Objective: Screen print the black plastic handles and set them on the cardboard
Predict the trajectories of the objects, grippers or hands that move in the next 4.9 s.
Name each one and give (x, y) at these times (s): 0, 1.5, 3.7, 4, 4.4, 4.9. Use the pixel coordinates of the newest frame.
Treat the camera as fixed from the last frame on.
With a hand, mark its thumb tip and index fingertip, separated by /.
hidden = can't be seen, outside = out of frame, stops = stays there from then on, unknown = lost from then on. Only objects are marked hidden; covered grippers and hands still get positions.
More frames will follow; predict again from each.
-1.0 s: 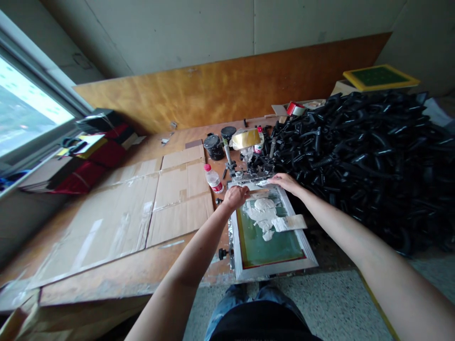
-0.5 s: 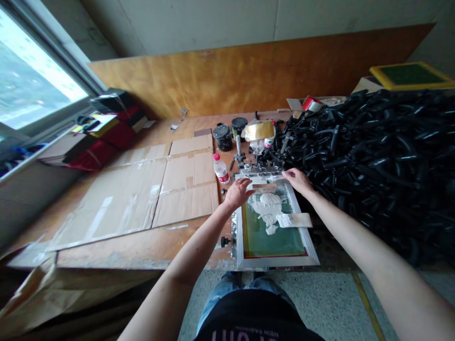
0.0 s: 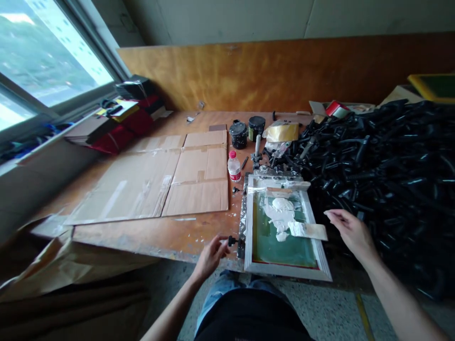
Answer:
hinged screen printing frame with green mesh: (284, 227) (305, 178) stops
red tape dispenser: (336, 110) (336, 110) outside outside (428, 303) (400, 292)
left hand: (227, 241)/(230, 239) (243, 176)/(255, 171) unknown
right hand: (329, 214)/(326, 214) (392, 232)/(375, 231) outside outside outside/(440, 270) outside/(421, 271)

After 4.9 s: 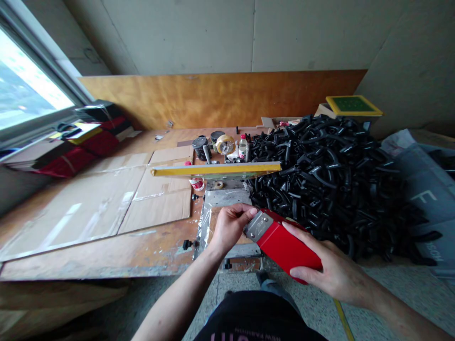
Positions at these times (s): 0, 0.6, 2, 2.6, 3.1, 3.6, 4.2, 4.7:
red tape dispenser: (283, 244) (288, 238) (281, 113) (279, 121) stops
strip of clear tape: hidden (232, 203) hidden hidden hidden (206, 214) (207, 217) (209, 215)
left hand: (259, 211)/(259, 218) (228, 204)/(224, 194) unknown
right hand: (293, 268)/(283, 223) (298, 252)/(285, 215) (276, 115)/(276, 110) (275, 115)/(275, 110) (297, 140)/(288, 138) (218, 231)/(216, 207) (207, 225)/(205, 227) (214, 221)/(208, 220)

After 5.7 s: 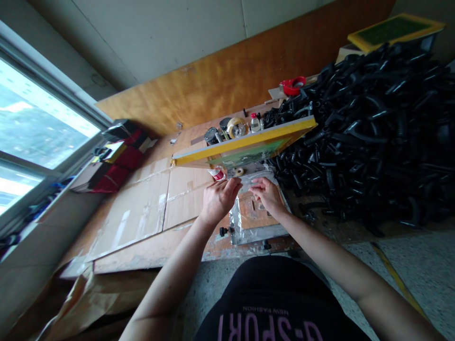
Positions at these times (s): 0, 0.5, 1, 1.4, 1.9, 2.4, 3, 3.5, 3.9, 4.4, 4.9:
strip of clear tape: (245, 187) (241, 172) (244, 169) (243, 167) stops
left hand: (240, 187)/(238, 183) (235, 172)/(237, 173) (241, 172)/(240, 174) (241, 169)/(239, 171) (240, 167)/(238, 170) (239, 165)/(237, 169) (237, 168)/(237, 170) (233, 173)/(229, 169) (236, 169)/(233, 167) (237, 168)/(235, 169) (240, 165)/(242, 167)
right hand: (250, 188)/(251, 184) (245, 171)/(245, 173) (247, 169)/(251, 167) (246, 164)/(254, 164) (245, 163)/(253, 163) (246, 163)/(249, 166) (246, 164)/(246, 165) stops

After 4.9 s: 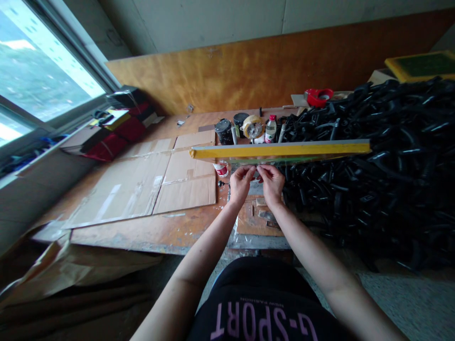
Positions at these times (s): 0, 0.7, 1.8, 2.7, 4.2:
left hand: (255, 169)/(255, 171) (255, 168)/(255, 171) (250, 168)/(251, 170) (255, 175)/(257, 172) (226, 202)/(218, 211)
right hand: (259, 167)/(259, 168) (260, 166)/(261, 167) (260, 169)/(260, 168) (260, 173)/(257, 169) (306, 178)/(318, 187)

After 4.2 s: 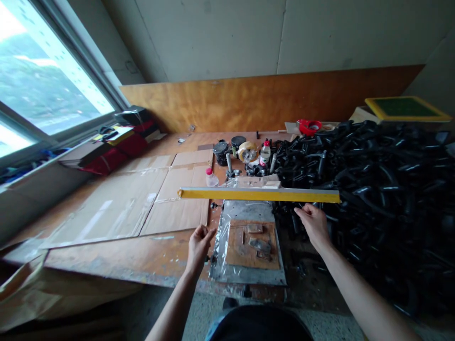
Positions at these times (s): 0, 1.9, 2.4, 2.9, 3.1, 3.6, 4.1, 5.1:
white paper tissue: hidden hidden hidden (272, 256) (220, 246) (190, 220) (202, 211) (192, 209)

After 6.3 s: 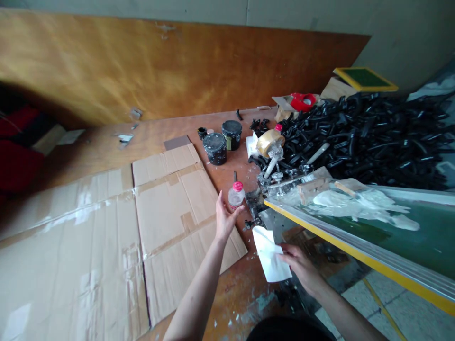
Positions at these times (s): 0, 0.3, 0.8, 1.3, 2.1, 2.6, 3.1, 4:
white paper tissue: (271, 254) (289, 264) (314, 274) (366, 302) (368, 282) (365, 286) (345, 277) (357, 282)
clear plastic bottle with pink cap: (236, 196) (234, 194) (257, 225) (296, 280) (316, 272) (305, 276) (270, 250) (301, 276)
left hand: (242, 207)/(222, 192) (244, 201)/(234, 189) unknown
right hand: (276, 252)/(272, 249) (297, 265)/(292, 262) (337, 281)/(319, 278) (368, 292)/(362, 279) (379, 276)/(352, 263) (376, 281)/(347, 264) (361, 270)/(335, 259) (372, 275)/(347, 267)

